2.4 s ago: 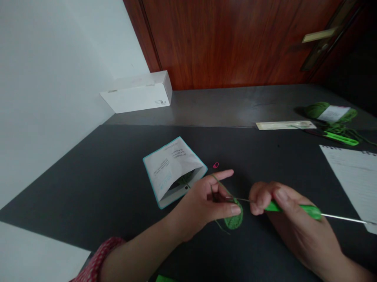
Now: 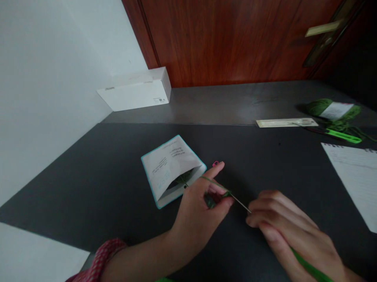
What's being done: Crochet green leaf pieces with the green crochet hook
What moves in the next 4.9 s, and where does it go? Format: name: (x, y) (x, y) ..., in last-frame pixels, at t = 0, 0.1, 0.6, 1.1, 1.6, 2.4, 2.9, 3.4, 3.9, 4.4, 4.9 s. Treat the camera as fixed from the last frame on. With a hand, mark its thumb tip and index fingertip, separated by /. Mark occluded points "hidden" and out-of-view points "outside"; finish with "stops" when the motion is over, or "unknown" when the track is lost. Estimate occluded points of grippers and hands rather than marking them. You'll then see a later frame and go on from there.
green-handled crochet hook: (296, 255) (285, 267) (298, 253) (282, 254) (304, 271) (332, 269) (285, 199) (347, 244) (354, 248) (296, 206) (289, 254)
green crocheted leaf piece: (226, 199) (227, 196) (228, 201) (231, 198) (233, 226) (227, 224) (230, 215) (228, 232) (228, 238) (234, 210) (232, 213)
left hand: (232, 198)/(222, 164) (232, 197)/(222, 164) (234, 197)/(228, 180) (231, 197)/(225, 166) (245, 229)/(234, 177) (244, 222)/(237, 212) (241, 212)/(243, 178) (242, 235)/(264, 213) (245, 246)/(275, 233) (245, 208)/(240, 174) (244, 205)/(229, 170)
right hand: (260, 228)/(249, 233) (253, 234)/(243, 234) (260, 226)/(250, 231) (251, 231)/(245, 238) (273, 280)/(251, 245) (303, 255)/(274, 251) (269, 183)/(268, 206) (315, 234)/(290, 252) (323, 238)/(297, 265) (278, 187)/(265, 213) (254, 219)/(246, 227)

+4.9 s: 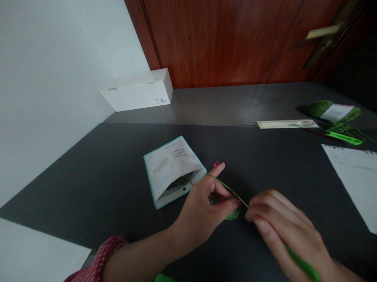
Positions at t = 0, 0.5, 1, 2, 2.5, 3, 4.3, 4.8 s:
green-handled crochet hook: (289, 251) (329, 252) (286, 203) (310, 227) (280, 255) (317, 270) (332, 234) (283, 197)
green crocheted leaf piece: (233, 211) (230, 232) (231, 213) (233, 212) (234, 201) (234, 225) (230, 224) (232, 214)
left hand: (245, 204)/(230, 170) (245, 234)/(245, 190) (244, 213)/(232, 173) (244, 210)/(229, 170) (240, 202)/(234, 177) (249, 227)/(244, 212) (242, 222)/(250, 196) (242, 209)/(248, 183)
right hand: (254, 217)/(246, 226) (320, 257)/(284, 253) (270, 184)/(260, 206) (282, 208)/(269, 224) (248, 235)/(242, 229) (302, 279)/(269, 255) (299, 207)/(283, 236) (267, 179)/(262, 201)

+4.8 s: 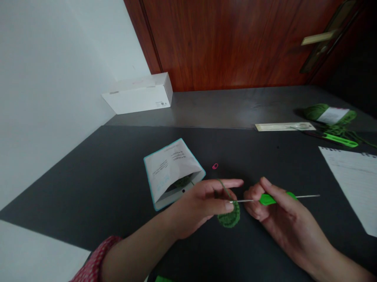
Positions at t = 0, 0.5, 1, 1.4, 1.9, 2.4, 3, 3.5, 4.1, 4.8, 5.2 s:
green-handled crochet hook: (278, 198) (340, 246) (359, 265) (316, 224) (351, 253) (338, 240) (288, 203) (276, 264) (335, 248) (284, 209) (290, 202)
green crocheted leaf piece: (229, 215) (228, 241) (228, 246) (227, 246) (229, 245) (227, 240) (234, 215) (234, 217) (229, 239) (230, 215) (231, 216)
left hand: (239, 210)/(245, 185) (243, 249)/(264, 222) (241, 253)/(270, 234) (242, 256)/(275, 241) (242, 251)/(279, 246) (240, 247)/(271, 236) (246, 217)/(244, 189) (245, 213)/(235, 195) (244, 254)/(253, 207) (245, 219)/(239, 185) (247, 220)/(239, 202)
right hand: (263, 181)/(258, 202) (311, 233)/(290, 263) (323, 253)/outside (293, 207)/(288, 255) (320, 246)/(296, 281) (308, 226)/(291, 268) (269, 182)/(264, 211) (248, 226)/(244, 234) (310, 245)/(282, 253) (266, 191)/(254, 211) (270, 185)/(263, 211)

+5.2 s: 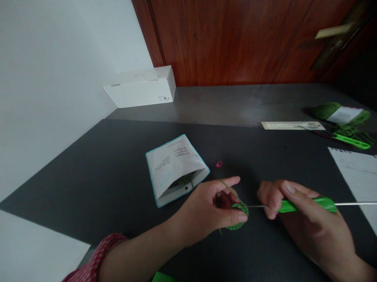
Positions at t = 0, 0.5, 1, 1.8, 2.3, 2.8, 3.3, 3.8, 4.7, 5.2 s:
green-handled crochet hook: (306, 205) (332, 253) (274, 247) (325, 268) (350, 248) (296, 202) (356, 242) outside (309, 226) (338, 251)
green crocheted leaf piece: (237, 216) (236, 209) (239, 207) (236, 220) (235, 220) (241, 222) (236, 249) (236, 260) (238, 213) (239, 233)
left hand: (256, 221)/(246, 202) (250, 210)/(238, 203) (253, 211)/(239, 175) (255, 223)/(247, 196) (255, 225)/(249, 187) (254, 223)/(254, 184) (248, 265)/(268, 218) (255, 275)/(285, 246) (254, 214)/(230, 166) (255, 237)/(247, 186)
right hand: (282, 185)/(274, 213) (294, 233)/(271, 234) (252, 241)/(250, 236) (303, 254)/(280, 251) (300, 221)/(285, 244) (274, 183)/(279, 211) (322, 220)/(305, 260) (354, 272)/outside (283, 206)/(270, 227) unknown

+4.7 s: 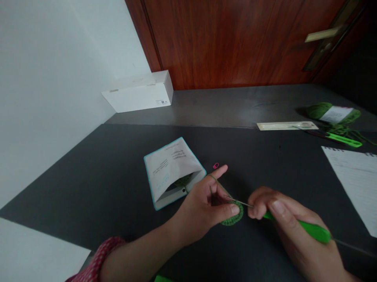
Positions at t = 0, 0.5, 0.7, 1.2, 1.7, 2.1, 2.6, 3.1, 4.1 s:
green-handled crochet hook: (297, 223) (322, 246) (335, 258) (301, 208) (328, 225) (289, 204) (299, 202) (308, 243) hidden
green crocheted leaf piece: (233, 214) (234, 233) (231, 234) (229, 233) (228, 231) (230, 212) (234, 213) (231, 209) (234, 219)
left hand: (247, 214)/(226, 168) (247, 236)/(242, 187) (245, 239)/(246, 193) (242, 236)/(254, 204) (239, 234)/(253, 204) (244, 212)/(234, 175) (247, 214)/(220, 166) (242, 206)/(222, 166) (248, 222)/(244, 201)

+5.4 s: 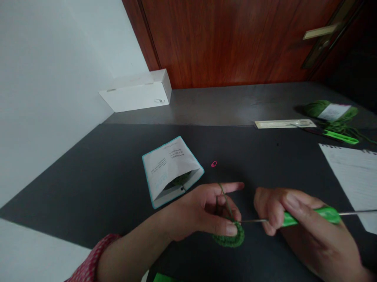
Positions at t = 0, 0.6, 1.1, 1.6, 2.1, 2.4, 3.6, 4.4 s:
green-handled crochet hook: (310, 217) (341, 248) (348, 280) (344, 243) (301, 208) (294, 221) (290, 213) (312, 220)
green crocheted leaf piece: (229, 233) (228, 243) (226, 252) (225, 258) (228, 231) (230, 210) stops
left hand: (245, 239)/(244, 186) (238, 250)/(251, 202) (231, 267)/(261, 225) (234, 276)/(267, 235) (242, 234)/(250, 206) (242, 207)/(231, 175) (243, 210)/(232, 203) (243, 211)/(237, 198)
right hand: (286, 197)/(278, 235) (312, 245)/(286, 258) outside (316, 237)/(294, 272) (280, 191)/(277, 226) (268, 203)/(256, 222) (271, 194)/(257, 211) (285, 200)/(270, 220)

